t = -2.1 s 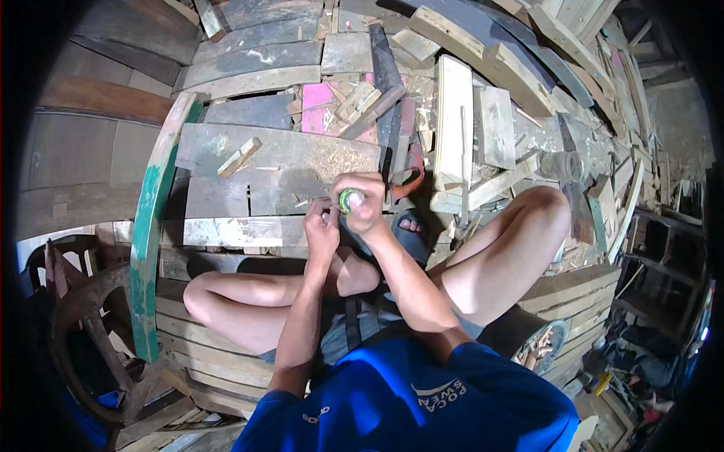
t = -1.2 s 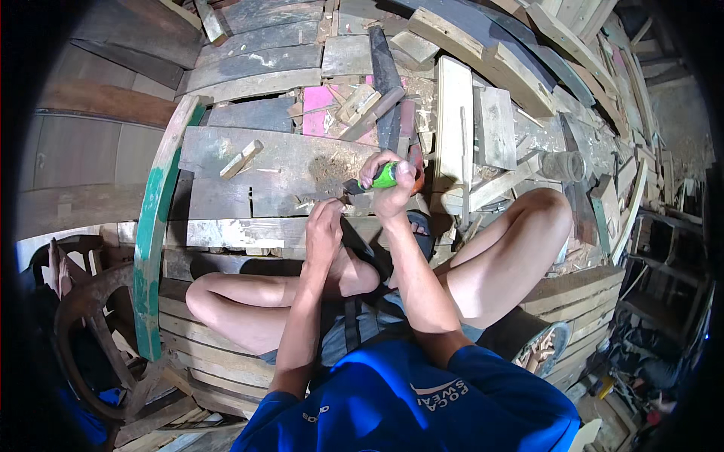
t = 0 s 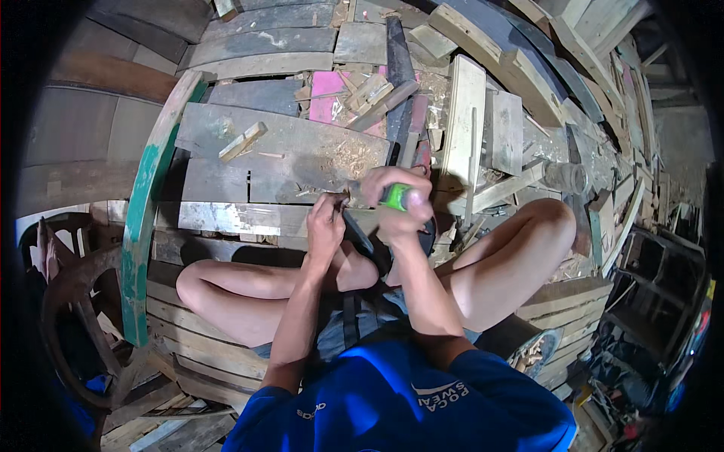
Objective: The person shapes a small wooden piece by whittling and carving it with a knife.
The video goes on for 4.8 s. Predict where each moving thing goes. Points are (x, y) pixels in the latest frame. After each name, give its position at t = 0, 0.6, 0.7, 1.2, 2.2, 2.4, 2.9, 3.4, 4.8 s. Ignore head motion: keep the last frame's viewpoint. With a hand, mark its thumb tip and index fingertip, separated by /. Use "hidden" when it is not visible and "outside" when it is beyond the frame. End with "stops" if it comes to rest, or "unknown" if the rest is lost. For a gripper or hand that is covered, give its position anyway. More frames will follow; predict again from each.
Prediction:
green and black handled chisel: (387, 194) (396, 195) (380, 191) (380, 198) (391, 194) (377, 193) (384, 207) (369, 194) (391, 169)
small wooden peg: (342, 200) (339, 199) (338, 199) (340, 198) (337, 198) (339, 199) (334, 198) (336, 199) (326, 192)
left hand: (339, 206)/(343, 199) (334, 202)/(337, 200) (333, 205)/(337, 200) (335, 200)/(335, 197) (333, 200)/(335, 197) (334, 203)/(335, 200) (332, 200)/(332, 198) (333, 201)/(334, 198) (322, 192)/(324, 192)
right hand: (408, 191)/(371, 194) (424, 193)/(376, 196) (410, 192)/(368, 195) (395, 194)/(362, 198) (413, 199)/(371, 197) (399, 197)/(363, 195) (401, 213)/(362, 202) (390, 196)/(359, 196) (377, 154)/(381, 162)

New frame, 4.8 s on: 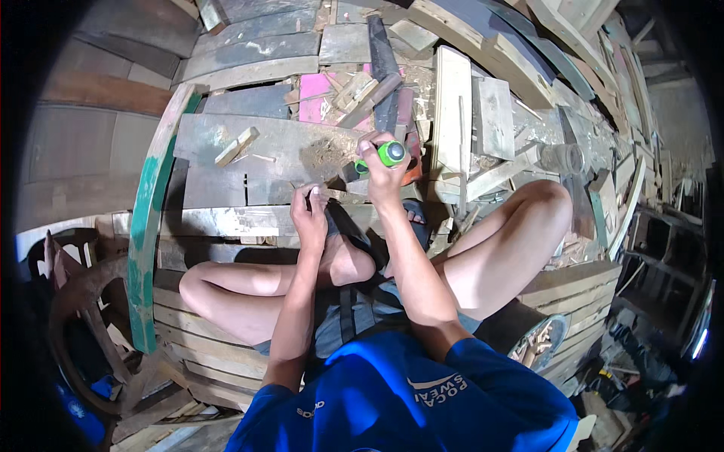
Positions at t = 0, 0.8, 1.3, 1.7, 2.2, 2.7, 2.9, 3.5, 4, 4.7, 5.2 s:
green and black handled chisel: (376, 159) (385, 181) (372, 188) (357, 187) (388, 191) (369, 186) (359, 186) (368, 185) (385, 190) (376, 177) (387, 161)
right hand: (360, 146)/(365, 153) (357, 175)/(365, 177) (345, 183)/(354, 184) (339, 182)/(348, 183) (352, 180)/(360, 183) (344, 183)/(351, 186) (340, 183)/(347, 183) (341, 178)/(350, 181) (347, 179)/(355, 181) (349, 166)/(359, 173) (408, 141)/(392, 142)

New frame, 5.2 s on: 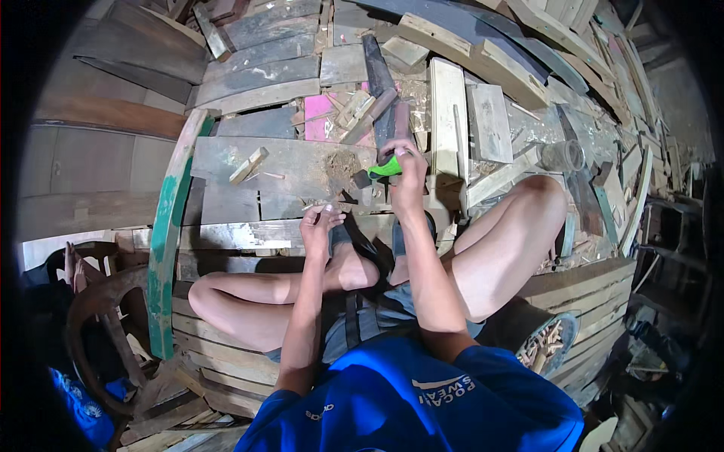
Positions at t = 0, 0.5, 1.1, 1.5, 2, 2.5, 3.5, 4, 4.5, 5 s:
green and black handled chisel: (380, 171) (383, 178) (372, 190) (371, 206) (361, 211) (392, 176) (396, 171) (394, 177) (396, 182) (395, 191)
small wooden peg: (328, 207) (331, 185) (325, 188) (338, 192) (353, 189) (339, 191) (342, 188) (338, 192) (348, 193) (346, 196)
left hand: (328, 207)/(330, 206) (333, 203)/(327, 195) (337, 198)/(343, 195) (350, 203)/(356, 203) (359, 197)/(366, 200) (339, 195)/(333, 192) (336, 191)/(340, 191) (345, 198)/(346, 191) (347, 202)/(344, 198) (349, 200)/(341, 203)
right hand: (397, 150)/(384, 153) (400, 156)/(388, 150) (383, 174)/(371, 175) (382, 197)/(370, 195) (368, 204)/(364, 208) (422, 152)/(401, 169) (438, 161)/(404, 164) (438, 169)/(397, 178) (435, 175)/(395, 185) (432, 190)/(389, 195)

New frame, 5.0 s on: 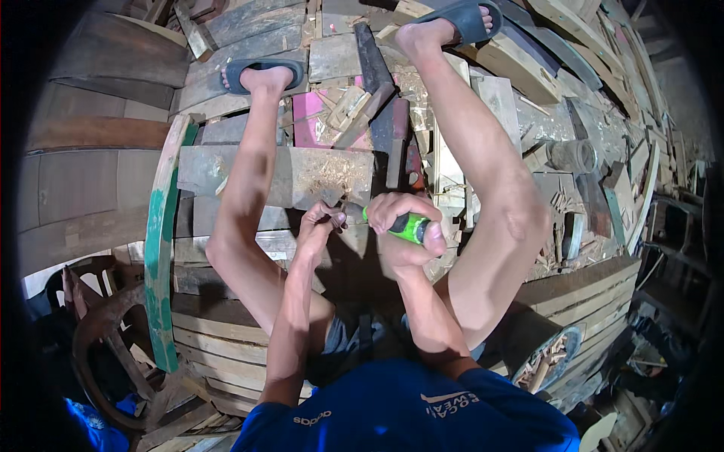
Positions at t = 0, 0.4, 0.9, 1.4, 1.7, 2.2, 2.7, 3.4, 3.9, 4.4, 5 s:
green and black handled chisel: (395, 223) (387, 222) (392, 213) (399, 240) (392, 236) (385, 235) (406, 214) (393, 208) (399, 208) (405, 231) (394, 221)
left hand: (343, 212)/(336, 216) (341, 212)/(334, 217) (333, 206)/(327, 213) (340, 209)/(332, 215) (339, 212)/(331, 216) (342, 212)/(336, 215) (340, 217)/(338, 216) (342, 225)/(339, 218) stops
right hand: (438, 225)/(388, 224) (429, 227)/(380, 225) (377, 205)/(386, 215) (371, 229)/(384, 232) (364, 226)/(376, 232) (357, 218)/(369, 224) (390, 205)/(399, 211) (381, 197)/(388, 204) (384, 199)/(390, 204) (381, 227)/(390, 230) (372, 217)/(380, 221)

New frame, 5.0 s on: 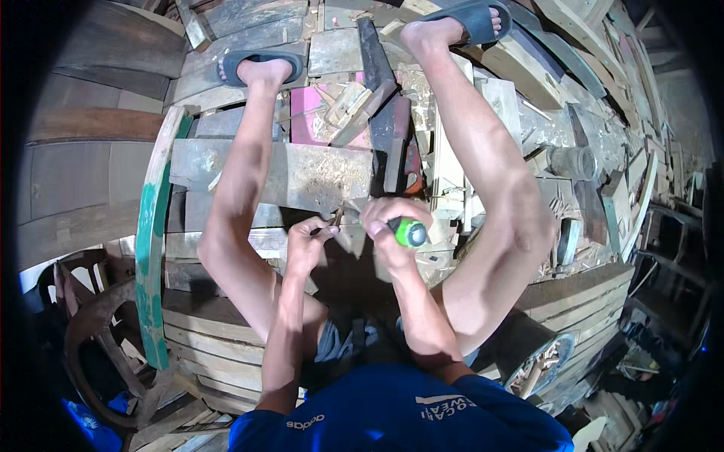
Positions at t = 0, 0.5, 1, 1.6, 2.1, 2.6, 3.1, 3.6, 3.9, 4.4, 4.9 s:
green and black handled chisel: (395, 226) (397, 243) (391, 240) (390, 239) (372, 233) (406, 236) (333, 201) (337, 198) (335, 205) (325, 217) (389, 236)
left hand: (335, 229)/(332, 230) (335, 226)/(330, 230) (334, 227)/(330, 232) (336, 226)/(334, 227) (340, 226)/(337, 228) (340, 222)/(337, 223) (331, 205)/(336, 194) (338, 197)/(345, 187) (338, 196)/(345, 187) (337, 197)/(344, 188) (332, 227)/(336, 220)
right hand: (371, 221)/(379, 225) (360, 232)/(373, 236) (364, 235)/(376, 239) (365, 237)/(377, 239) (349, 227)/(362, 231) (366, 230)/(375, 231) (311, 204)/(324, 200) (321, 201)/(326, 186) (328, 203)/(325, 189) (329, 213)/(323, 198) (395, 242)/(364, 237)

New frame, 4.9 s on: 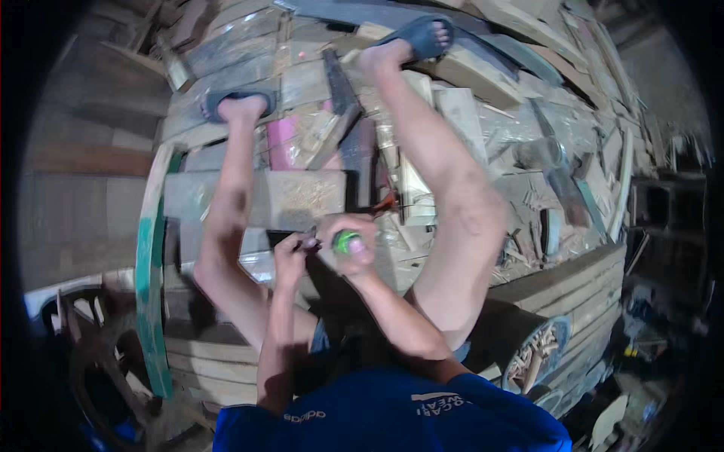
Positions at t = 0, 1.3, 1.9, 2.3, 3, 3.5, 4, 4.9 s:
green and black handled chisel: (343, 240) (314, 250) (325, 259) (308, 251) (313, 245) (322, 253) (304, 247) (326, 246)
right hand: (345, 241)/(325, 245) (345, 265)/(318, 251) (336, 270)/(316, 259) (343, 265)/(317, 254) (341, 253)/(317, 248) (350, 262)/(321, 257) (323, 256)/(307, 247) (345, 248)/(318, 244)

